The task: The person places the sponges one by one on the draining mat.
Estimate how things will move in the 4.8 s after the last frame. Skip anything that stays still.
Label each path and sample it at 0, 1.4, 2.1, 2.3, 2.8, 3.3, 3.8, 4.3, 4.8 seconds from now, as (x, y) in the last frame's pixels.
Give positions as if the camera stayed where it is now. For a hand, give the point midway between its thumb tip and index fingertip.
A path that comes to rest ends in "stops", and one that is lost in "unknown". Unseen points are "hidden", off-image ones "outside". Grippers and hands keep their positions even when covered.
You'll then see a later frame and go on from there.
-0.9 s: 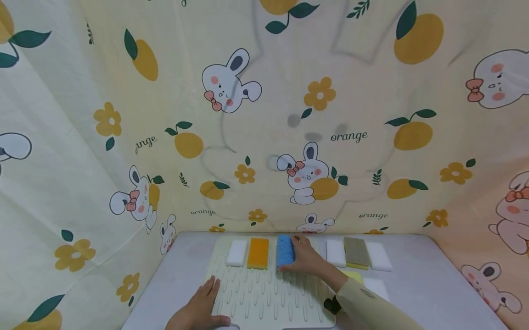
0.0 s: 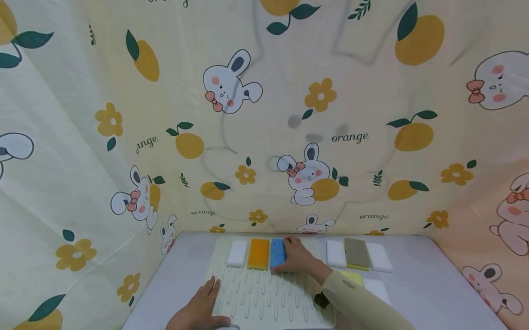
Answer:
right hand: (283, 254) (298, 249) (326, 247) (334, 248) (353, 249) (371, 252) (378, 254) stops

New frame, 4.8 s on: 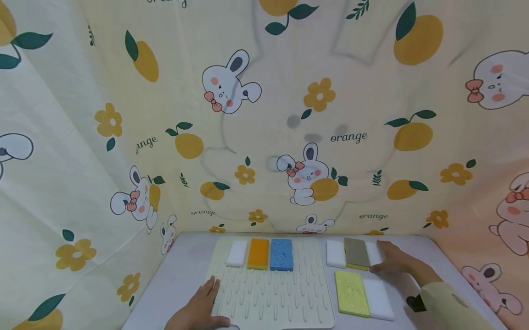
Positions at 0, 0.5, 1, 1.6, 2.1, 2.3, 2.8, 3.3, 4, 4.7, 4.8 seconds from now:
white sponge: (375, 255) (376, 255) (376, 256) (382, 247) (365, 246) (355, 247) (342, 249) (326, 252) (312, 254) (308, 255) (308, 255)
right hand: (378, 254) (378, 256) (379, 257) (384, 245) (367, 246) (359, 246) (342, 246) (329, 252) (316, 253) (311, 254) (311, 254)

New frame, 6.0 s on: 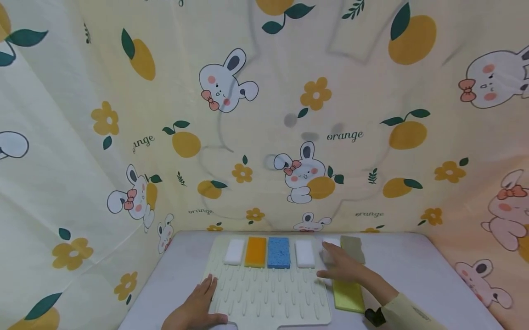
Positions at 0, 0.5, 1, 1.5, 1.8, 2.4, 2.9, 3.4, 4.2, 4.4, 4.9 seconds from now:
white sponge: (372, 294) (372, 294) (372, 294) (372, 294) (372, 294) (374, 292) (370, 285) (349, 282) (313, 275) (305, 275) (283, 273)
right hand: (325, 258) (346, 271) (363, 283) (370, 289) (374, 292) (377, 295) (376, 284) (355, 281) (320, 276) (312, 276) (289, 273)

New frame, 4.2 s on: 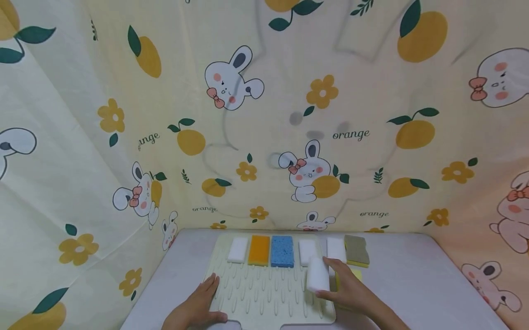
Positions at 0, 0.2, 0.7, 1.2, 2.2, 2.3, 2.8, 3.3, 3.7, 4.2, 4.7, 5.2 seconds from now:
white sponge: (318, 275) (309, 274) (287, 272) (273, 275) (244, 281) (241, 282) (235, 284) stops
right hand: (324, 275) (316, 275) (293, 272) (279, 275) (249, 281) (247, 281) (240, 283) (237, 285) (236, 285) (243, 281) (262, 279) (287, 276)

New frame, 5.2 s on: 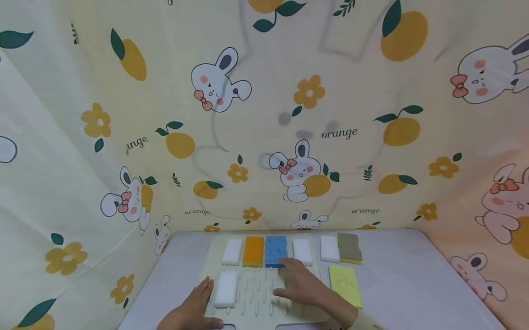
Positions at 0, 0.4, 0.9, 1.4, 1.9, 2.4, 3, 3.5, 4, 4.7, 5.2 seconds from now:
yellow sponge: (345, 286) (345, 286) (345, 286) (345, 286) (345, 286) (343, 285) (342, 285) (334, 277) (317, 276) (297, 281) (278, 285)
right hand: (281, 276) (302, 272) (332, 270) (346, 279) (352, 285) (350, 286) (349, 285) (341, 277) (324, 275) (303, 279) (285, 284)

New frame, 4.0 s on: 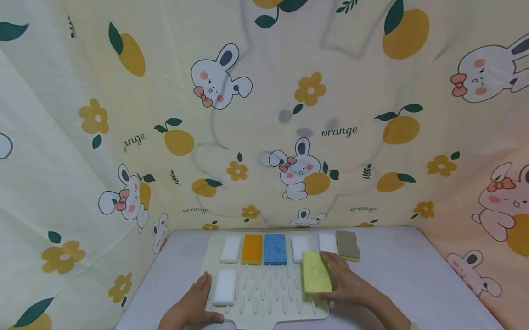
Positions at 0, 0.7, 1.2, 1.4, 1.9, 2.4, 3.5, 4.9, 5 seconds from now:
yellow sponge: (317, 274) (297, 279) (278, 283) (272, 287) (260, 288) (251, 289) stops
right hand: (323, 272) (303, 277) (285, 282) (278, 284) (265, 287) (256, 287) (254, 289) (290, 278) (293, 277)

